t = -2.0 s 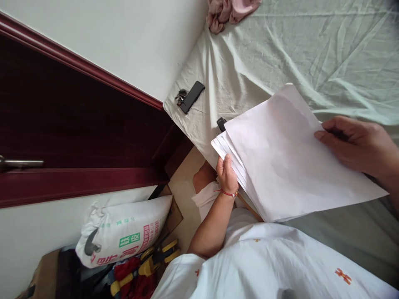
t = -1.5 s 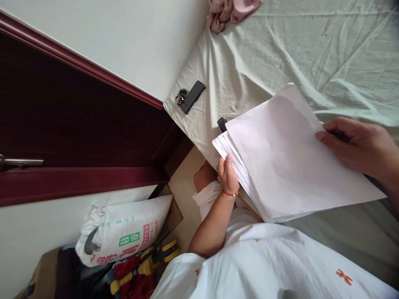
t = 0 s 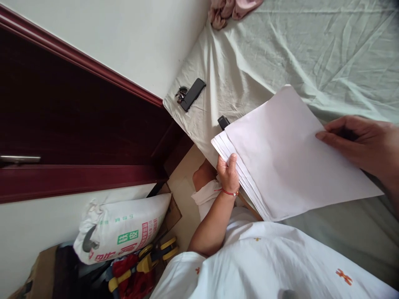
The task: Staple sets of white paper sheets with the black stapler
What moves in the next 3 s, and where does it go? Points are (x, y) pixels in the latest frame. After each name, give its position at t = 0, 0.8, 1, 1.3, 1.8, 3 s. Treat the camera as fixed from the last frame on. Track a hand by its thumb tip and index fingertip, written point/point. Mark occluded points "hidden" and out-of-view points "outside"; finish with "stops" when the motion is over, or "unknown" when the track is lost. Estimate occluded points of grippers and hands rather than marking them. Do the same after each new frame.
left hand: (234, 153)/(231, 145) (240, 153)/(232, 148) (240, 153)/(232, 147) (240, 153)/(230, 144) (241, 153)/(230, 144) (245, 152)/(240, 148)
right hand: (318, 137)/(322, 135) (317, 139)/(319, 137) (316, 139)/(319, 137) (315, 138)/(319, 136) (320, 137)/(320, 135) (315, 143)/(305, 143)

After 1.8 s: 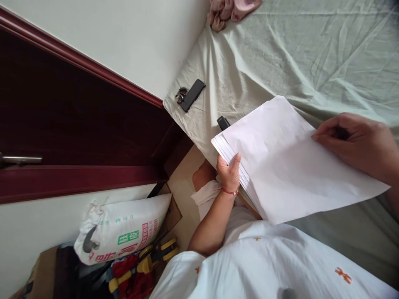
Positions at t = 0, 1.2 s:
left hand: (240, 153)/(229, 143) (244, 152)/(239, 148)
right hand: (318, 137)/(318, 135) (313, 142)/(303, 142)

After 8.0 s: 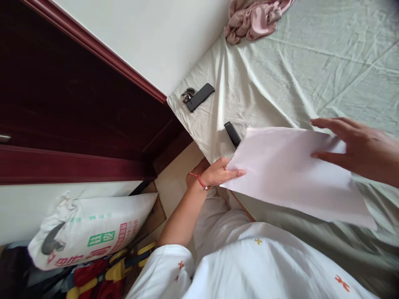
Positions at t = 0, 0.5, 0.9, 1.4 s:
stack of white paper sheets: (294, 170) (301, 181) (297, 178) (296, 171)
left hand: (246, 174)/(244, 173) (245, 163)/(241, 160) (235, 154)/(231, 150) (229, 154)/(237, 139)
right hand: (311, 151)/(307, 123) (324, 165)/(322, 165) (316, 162)/(315, 165) (317, 166)/(315, 162)

